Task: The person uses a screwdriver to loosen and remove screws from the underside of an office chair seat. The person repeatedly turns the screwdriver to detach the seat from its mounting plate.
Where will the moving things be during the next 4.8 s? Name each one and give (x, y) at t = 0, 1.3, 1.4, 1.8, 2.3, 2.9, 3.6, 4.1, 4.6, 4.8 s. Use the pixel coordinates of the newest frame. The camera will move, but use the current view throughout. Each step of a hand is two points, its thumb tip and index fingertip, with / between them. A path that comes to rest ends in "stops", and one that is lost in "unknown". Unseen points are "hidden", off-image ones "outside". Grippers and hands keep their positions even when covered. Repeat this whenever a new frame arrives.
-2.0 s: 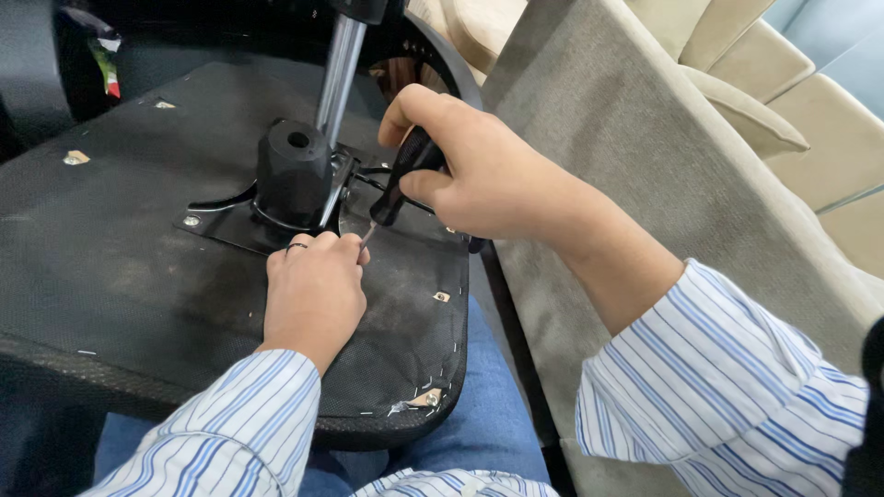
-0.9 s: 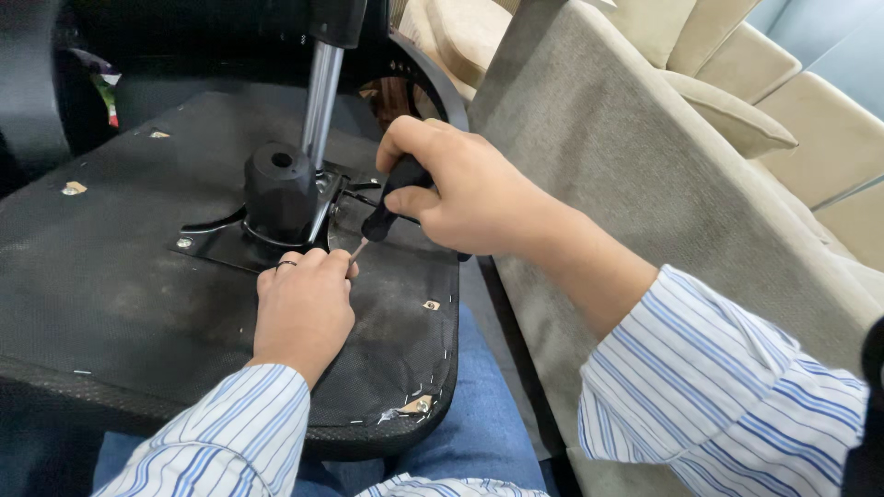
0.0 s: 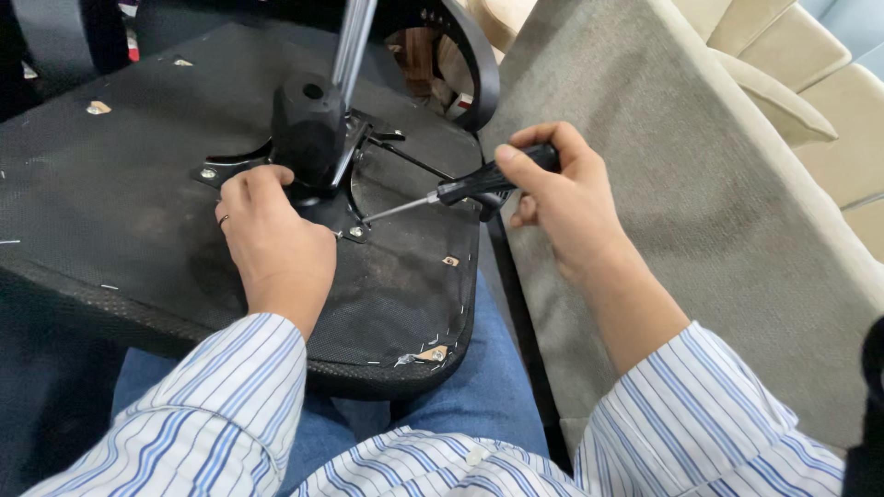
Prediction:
black-handled screwdriver: (463, 188) (488, 271) (492, 265) (545, 249) (569, 228) (587, 216) (573, 198) (570, 200) (579, 184) (579, 183)
silver screw: hidden hidden hidden (441, 217) (461, 239) (465, 244) (462, 247) (466, 250) (457, 242) (457, 243)
left hand: (299, 225)/(284, 179) (362, 249)/(346, 241) (371, 241)/(354, 234) (444, 223)/(446, 211) (463, 244)/(465, 234) (466, 253)/(462, 242) (460, 253)/(461, 243) (467, 257)/(462, 253) (458, 248)/(461, 242) (458, 249)/(464, 241)
right hand: (504, 151)/(513, 146) (544, 259)/(543, 273) (552, 259)/(547, 273) (612, 240)/(606, 256) (635, 217)/(629, 226) (645, 189)/(646, 187) (610, 170)/(617, 159) (588, 170)/(595, 157) (618, 148)/(622, 137) (619, 148)/(626, 136)

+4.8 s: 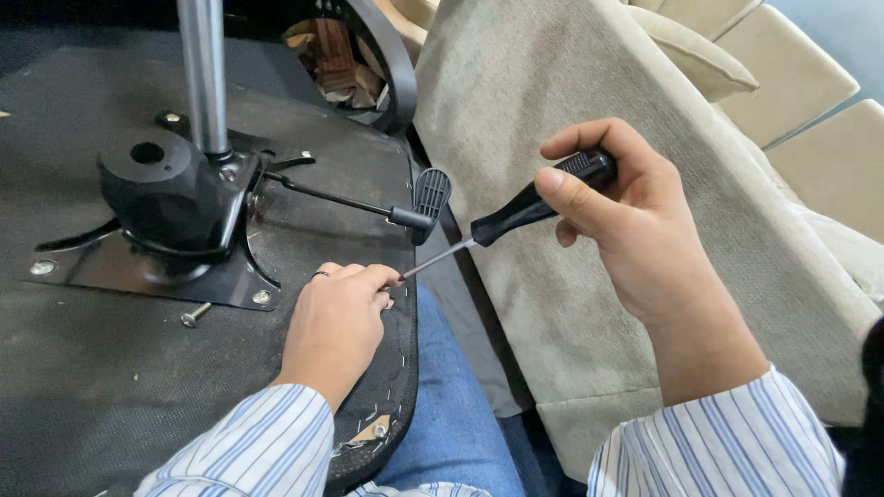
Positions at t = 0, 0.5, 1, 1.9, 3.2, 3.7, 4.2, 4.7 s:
black-handled screwdriver: (503, 222) (482, 228) (470, 226) (442, 220) (452, 206) (445, 219) (425, 210) (442, 224)
left hand: (387, 295)/(393, 284) (388, 298)/(387, 285) (390, 297)/(390, 287) (402, 304)/(397, 291) (397, 307)/(396, 302) stops
right hand: (542, 178)/(548, 158) (506, 191)/(518, 172) (490, 199)/(495, 165) (463, 211)/(437, 166) (449, 156)/(463, 151) (448, 188)/(457, 163) (457, 144)/(435, 118) (454, 200)/(436, 129)

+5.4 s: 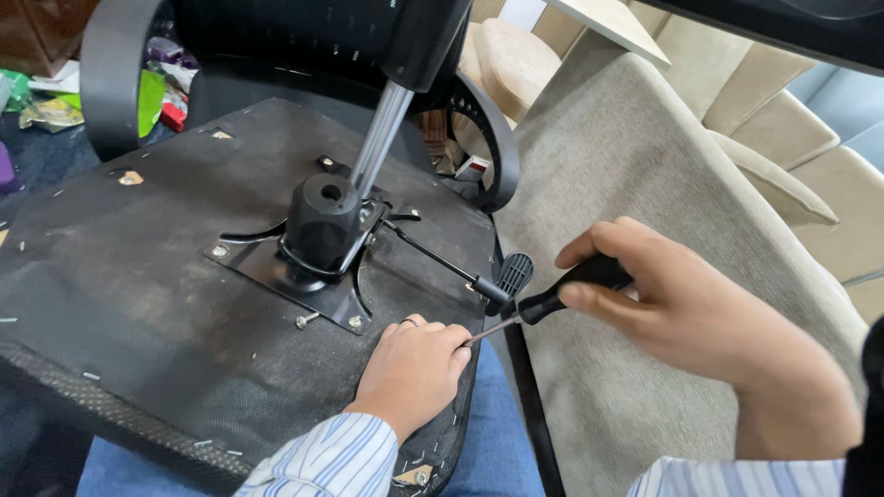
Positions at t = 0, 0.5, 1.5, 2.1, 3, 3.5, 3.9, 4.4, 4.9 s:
black-handled screwdriver: (546, 302) (535, 299) (515, 289) (526, 288) (588, 289) (534, 399) (516, 414) (537, 432) (537, 441)
black office chair seat with gas lift: (262, 286) (262, 286) (262, 286) (262, 286) (262, 286) (264, 300) (264, 315) (267, 329) (290, 311)
left hand: (466, 350)/(464, 347) (466, 351)/(466, 344) (465, 349)/(464, 342) (462, 353)/(463, 343) (447, 352)/(439, 308) (118, 396)/(112, 288) (112, 337)/(114, 331) (116, 402)/(125, 384) (139, 326)/(124, 311)
right hand: (562, 294)/(570, 278) (562, 296)/(546, 268) (533, 277)/(511, 236) (536, 274)/(546, 216) (629, 264)/(669, 223) (515, 323)/(502, 344) (472, 345)/(474, 363) (501, 357)/(499, 372) (509, 363)/(501, 380)

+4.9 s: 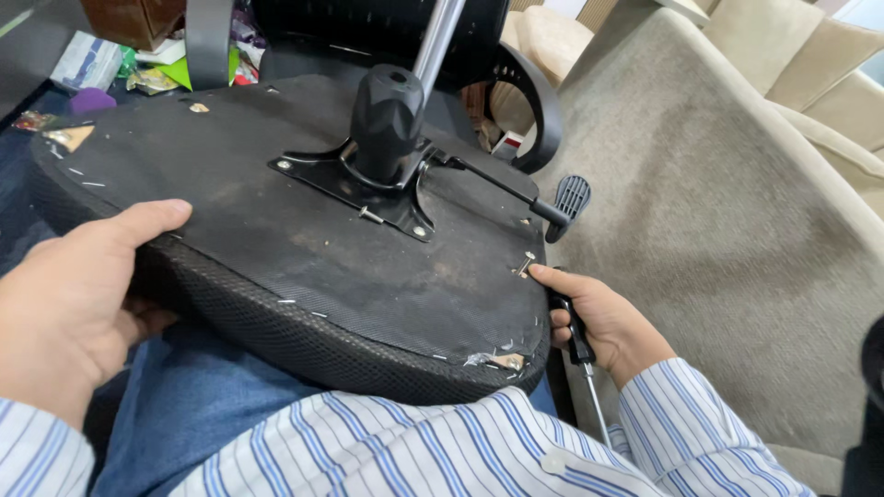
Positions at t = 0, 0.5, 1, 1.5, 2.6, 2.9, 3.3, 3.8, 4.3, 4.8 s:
black-handled screwdriver: (580, 348) (578, 343) (688, 124) (607, 159) (589, 155) (598, 163) (596, 164) (594, 158) (592, 156) (587, 155)
black office chair seat with gas lift: (315, 221) (319, 239) (306, 230) stops
silver screw: (528, 261) (528, 261) hidden hidden (501, 245) stops
left hand: (181, 207)/(170, 215) (177, 226)/(119, 254) (493, 224)/(493, 208) (513, 250)/(504, 242) (503, 252)/(503, 243) (501, 250)/(501, 242) (497, 251)/(501, 242) (500, 249)/(499, 241) (498, 251)/(501, 240) (493, 253)/(504, 240)
right hand: (537, 272)/(533, 292) (529, 272)/(531, 286) (754, 53)/(822, 14) (623, 104)/(679, 60) (610, 106)/(668, 27) (613, 110)/(675, 33) (604, 118)/(668, 46) (628, 95)/(672, 19) (621, 103)/(669, 27) (602, 106)/(640, 48)

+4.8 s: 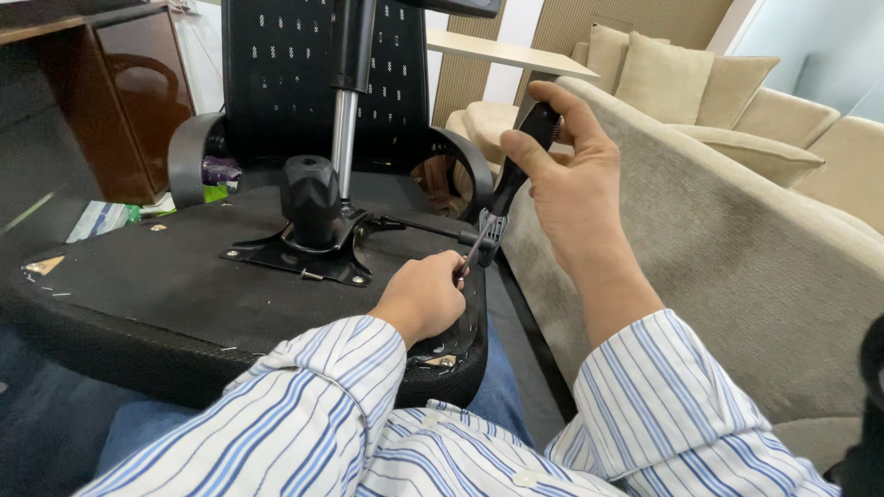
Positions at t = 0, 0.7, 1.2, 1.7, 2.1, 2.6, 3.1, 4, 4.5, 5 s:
left hand: (452, 289)/(462, 277) (457, 290)/(461, 279) (449, 291)/(461, 272) (451, 289)/(458, 270) (453, 289)/(461, 271) (450, 292)/(461, 266) (455, 295)/(460, 270) (453, 295)/(459, 266) (445, 292)/(453, 258) (447, 293)/(452, 255)
right hand: (508, 147)/(532, 99) (525, 139)/(549, 80) (507, 154)/(532, 87) (516, 154)/(548, 99) (512, 156)/(533, 105) (518, 145)/(557, 107) (511, 129)/(532, 104) (536, 135)/(543, 90) (520, 137)/(547, 99) (522, 145)/(546, 92)

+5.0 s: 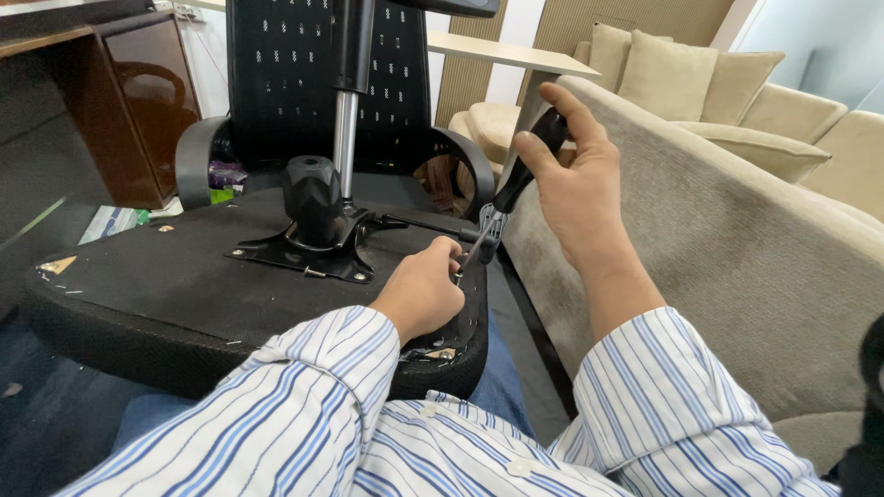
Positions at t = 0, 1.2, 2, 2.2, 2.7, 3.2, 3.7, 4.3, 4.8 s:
black-handled screwdriver: (512, 189) (511, 189) (512, 192) (505, 188) (499, 199) (507, 185) (497, 187) (455, 160) (444, 170)
left hand: (448, 290)/(453, 253) (450, 290)/(456, 260) (449, 291)/(457, 265) (448, 290)/(456, 267) (461, 286)/(453, 278) (468, 270)/(460, 267) (458, 266)/(454, 270) (463, 273)/(459, 278) (457, 283)/(454, 289)
right hand: (519, 143)/(542, 91) (513, 141)/(534, 104) (523, 148)/(536, 113) (528, 132)/(534, 77) (526, 149)/(533, 104) (528, 147)/(516, 133) (510, 168)/(510, 160) (452, 120)/(453, 116) (449, 148)/(436, 119)

